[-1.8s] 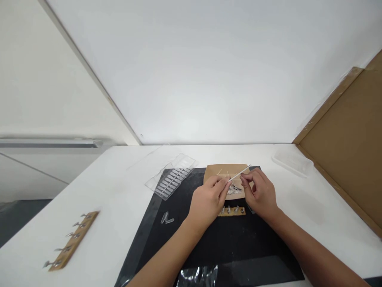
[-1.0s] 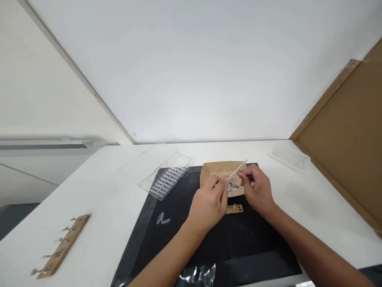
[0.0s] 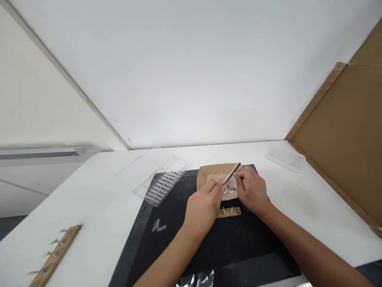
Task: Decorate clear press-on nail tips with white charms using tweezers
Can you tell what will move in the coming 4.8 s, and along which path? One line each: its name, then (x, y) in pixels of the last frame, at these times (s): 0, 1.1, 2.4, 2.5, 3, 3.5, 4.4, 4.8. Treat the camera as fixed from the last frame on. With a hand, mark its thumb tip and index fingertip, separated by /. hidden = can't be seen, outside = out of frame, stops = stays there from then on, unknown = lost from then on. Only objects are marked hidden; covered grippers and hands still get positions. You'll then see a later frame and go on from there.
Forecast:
clear press-on nail tip: (235, 175) (230, 178) (229, 178) (227, 182) stops
right hand: (237, 175)/(237, 180) (233, 177)/(234, 184) stops

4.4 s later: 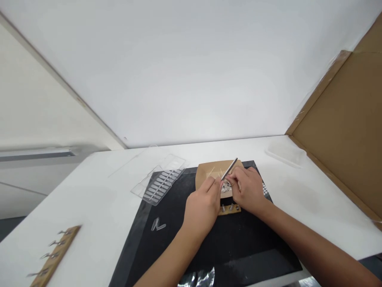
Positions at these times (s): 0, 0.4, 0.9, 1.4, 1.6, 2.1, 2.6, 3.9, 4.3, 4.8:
metal tweezers: (229, 170) (225, 169) (190, 164) (187, 184) stops
wooden nail stand with metal pegs: (225, 210) (225, 210) (225, 210) (225, 210) (225, 210) (225, 210) (225, 210) (231, 207) (232, 208) (236, 206)
clear press-on nail tip: (226, 178) (226, 178) (228, 182) (227, 183) (227, 185) (231, 188) (232, 188) (229, 197) (232, 201) (233, 204)
left hand: (221, 185)/(222, 181) (217, 182)/(216, 182) (187, 174)/(185, 176) (217, 180)/(217, 183) (226, 186)/(230, 187) (230, 187)/(235, 185) (232, 189)/(234, 186) (226, 199)/(231, 201) (228, 203)/(233, 205) (233, 209)/(237, 212)
right hand: (230, 175)/(234, 184) (230, 177)/(233, 184) (230, 180)/(234, 185) (231, 183)/(234, 187) (231, 186)/(235, 192) (234, 190)/(240, 196) (234, 191)/(240, 196) (236, 217)/(241, 206) (237, 221)/(242, 207) (236, 216)/(241, 205)

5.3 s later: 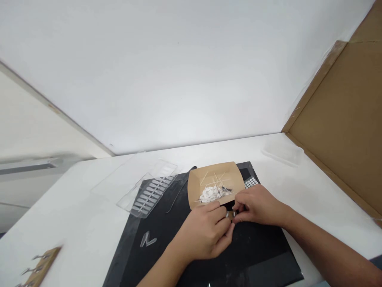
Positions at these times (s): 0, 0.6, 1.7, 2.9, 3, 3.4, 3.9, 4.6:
wooden nail stand with metal pegs: (230, 215) (228, 216) (222, 217) (221, 219) (221, 218) (221, 219) (220, 219) (218, 221)
left hand: (231, 223)/(226, 232) (225, 216)/(227, 222) (213, 209)/(218, 213) (209, 206)/(213, 211) (209, 207)/(212, 211) (209, 206)/(212, 211) (201, 202)/(204, 209) (194, 195)/(195, 204)
right hand: (234, 222)/(237, 212) (233, 230)/(235, 212) (234, 217)/(241, 218) (224, 222)/(229, 218) (225, 222)/(229, 218) (226, 221)/(229, 219) (217, 229)/(215, 213) (215, 227)/(216, 215)

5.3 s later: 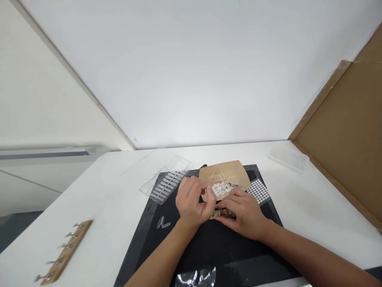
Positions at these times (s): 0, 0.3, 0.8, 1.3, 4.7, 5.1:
clear press-on nail tip: (159, 222) (159, 222) (159, 222) (159, 222) (163, 222) (169, 219)
left hand: (209, 185)/(210, 192) (209, 185)/(210, 193) (208, 185)/(210, 192) (209, 186)/(212, 193) (167, 227)/(164, 220) (169, 222)/(170, 220)
right hand: (216, 217)/(218, 209) (216, 218)/(217, 208) (221, 219)/(221, 207) (241, 220)/(241, 205) (287, 205)/(288, 211) (242, 214)/(234, 219)

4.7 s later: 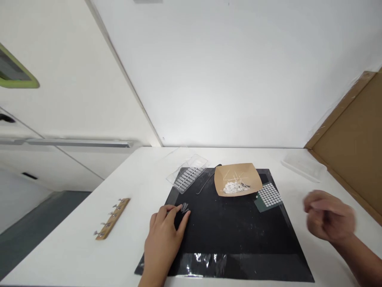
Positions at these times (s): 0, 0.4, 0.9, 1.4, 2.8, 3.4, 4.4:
clear press-on nail tip: (183, 207) (188, 206) (215, 204) hidden (245, 194) stops
clear press-on nail tip: (186, 210) hidden hidden hidden (253, 223) stops
clear press-on nail tip: (186, 206) hidden hidden hidden (246, 218) stops
left hand: (186, 212)/(183, 207) (189, 209)/(188, 208) (215, 206)/(214, 209) (251, 219)/(247, 219) (241, 197)/(244, 197) stops
right hand: (298, 206)/(298, 209) (253, 210)/(246, 212) (254, 205)/(247, 202) (257, 199)/(251, 195) (246, 199)/(244, 191) (246, 199)/(247, 197) (250, 197)/(249, 199)

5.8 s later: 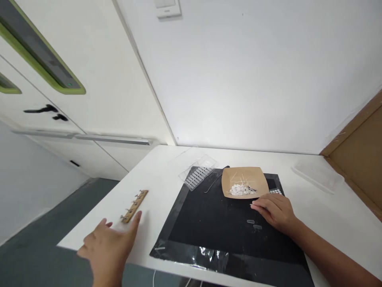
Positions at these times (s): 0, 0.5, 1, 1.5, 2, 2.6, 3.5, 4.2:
wooden nail stand with metal pegs: (135, 206) (139, 203) (251, 199) (252, 202) (247, 202) (247, 205) stops
clear press-on nail tip: (251, 204) (251, 205) (250, 216) (254, 217) (259, 219) (259, 219) hidden hidden
left hand: (139, 212)/(114, 216) (138, 208)/(131, 214) (242, 203)/(241, 198) (243, 207)/(244, 201) (241, 207)/(238, 207) (241, 211)/(239, 205) (240, 207)/(239, 209) (241, 207)/(241, 209)
right hand: (254, 206)/(254, 206) (253, 206)/(255, 207) (253, 216)/(260, 223) (258, 223)/(265, 226) (261, 209)/(258, 207) (258, 207)/(256, 200) (244, 209)/(243, 204) (244, 210)/(245, 205)

